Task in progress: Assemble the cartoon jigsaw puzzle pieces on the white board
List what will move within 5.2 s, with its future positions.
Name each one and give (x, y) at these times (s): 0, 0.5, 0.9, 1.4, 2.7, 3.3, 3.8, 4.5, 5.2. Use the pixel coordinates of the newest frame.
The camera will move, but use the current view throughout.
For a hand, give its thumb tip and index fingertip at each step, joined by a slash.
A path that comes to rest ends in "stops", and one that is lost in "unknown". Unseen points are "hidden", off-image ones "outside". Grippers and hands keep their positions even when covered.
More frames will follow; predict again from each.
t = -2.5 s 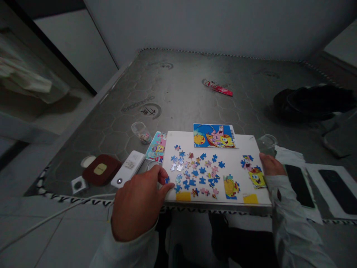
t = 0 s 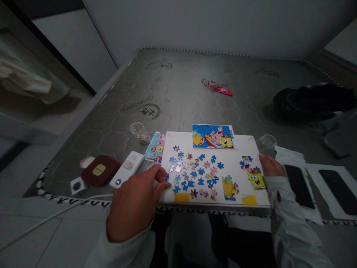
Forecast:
blue jigsaw puzzle piece: (166, 179) (163, 178) (162, 179) (163, 187) (166, 186) stops
left hand: (164, 183)/(162, 179) (160, 182)/(157, 180) (160, 182)/(158, 180) (160, 184)/(168, 184) (164, 180)/(165, 180) (165, 180)/(169, 178) (164, 182)/(168, 182) (167, 179)/(170, 178) (167, 177)/(169, 179)

